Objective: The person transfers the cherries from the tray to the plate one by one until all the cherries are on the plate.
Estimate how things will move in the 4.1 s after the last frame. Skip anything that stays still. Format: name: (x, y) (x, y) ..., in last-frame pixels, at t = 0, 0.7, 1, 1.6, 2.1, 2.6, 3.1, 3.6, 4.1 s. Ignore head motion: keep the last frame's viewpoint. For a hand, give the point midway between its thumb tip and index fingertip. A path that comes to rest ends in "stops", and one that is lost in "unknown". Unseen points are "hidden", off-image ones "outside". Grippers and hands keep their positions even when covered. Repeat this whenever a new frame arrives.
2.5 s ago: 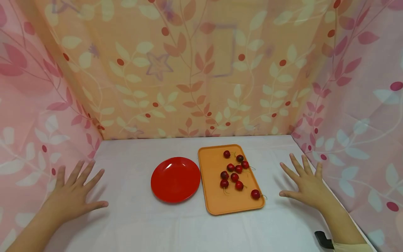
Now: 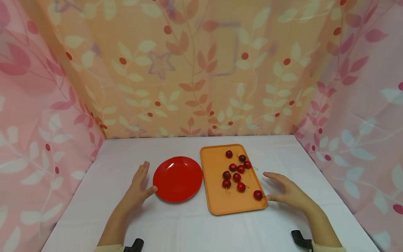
red cherry: (258, 195) (258, 195) (258, 195) (258, 195) (258, 194) (257, 189) (254, 183) (245, 179) (235, 172)
left hand: (151, 176) (156, 181) (157, 182) (159, 186) stops
right hand: (265, 187) (265, 195) (265, 197) (267, 199) (268, 197) (266, 191) (264, 186) (254, 182) (244, 175)

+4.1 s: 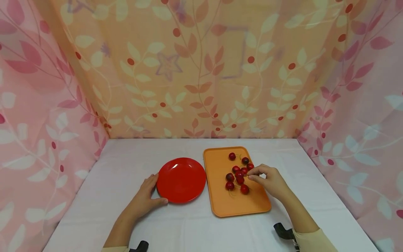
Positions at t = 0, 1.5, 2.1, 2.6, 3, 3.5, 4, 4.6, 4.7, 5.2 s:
red cherry: (239, 174) (198, 163) (181, 167) (172, 173) (168, 182) (166, 184) stops
right hand: (248, 177) (205, 164) (187, 166) (177, 171) (173, 178) (171, 182) (173, 183) (178, 176) (180, 174) (195, 165)

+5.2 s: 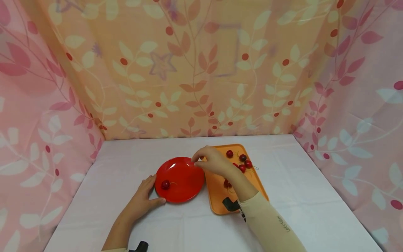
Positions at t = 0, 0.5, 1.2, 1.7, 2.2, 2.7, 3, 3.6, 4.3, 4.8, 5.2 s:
red cherry: (248, 164) (248, 164) (248, 164) (248, 164) (248, 164) (248, 164) (249, 164) (248, 164) (250, 159) (240, 153) (230, 155)
right hand: (192, 164) (210, 156) (239, 147) (250, 150) (256, 159) (257, 166) (257, 168) (257, 169) (258, 162) (250, 156) (239, 157)

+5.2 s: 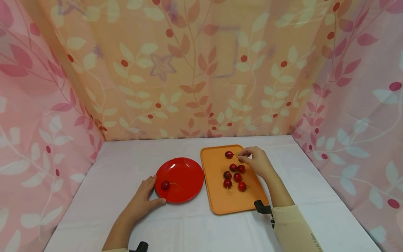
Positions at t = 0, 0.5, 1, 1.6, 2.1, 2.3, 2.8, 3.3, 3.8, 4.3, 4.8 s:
red cherry: (229, 155) (216, 158) (199, 165) (183, 174) (176, 185) (175, 188) (175, 192) stops
right hand: (238, 157) (225, 158) (208, 165) (192, 173) (185, 183) (184, 186) (183, 189) (183, 191) (184, 185) (199, 180) (216, 185)

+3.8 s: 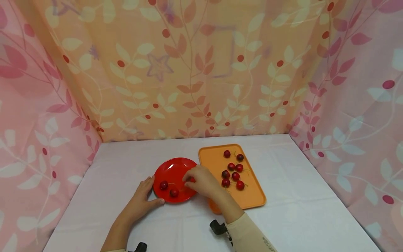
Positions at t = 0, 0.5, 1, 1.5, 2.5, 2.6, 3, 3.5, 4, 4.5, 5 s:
red cherry: (225, 183) (225, 183) (225, 183) (225, 183) (225, 183) (225, 183) (226, 183) (225, 185) (221, 186) (213, 183) (202, 180)
right hand: (183, 185) (197, 179) (215, 184) (226, 188) (228, 194) (228, 194) (228, 194) (229, 186) (224, 183) (216, 180) (205, 176)

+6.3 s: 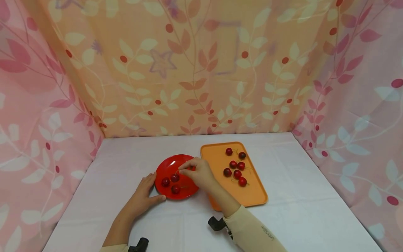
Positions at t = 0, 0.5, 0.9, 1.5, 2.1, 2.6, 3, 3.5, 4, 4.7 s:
right hand: (178, 171) (174, 173) (176, 175) (179, 177) (182, 178) (187, 176) (193, 176) (200, 177) (210, 170) (236, 162)

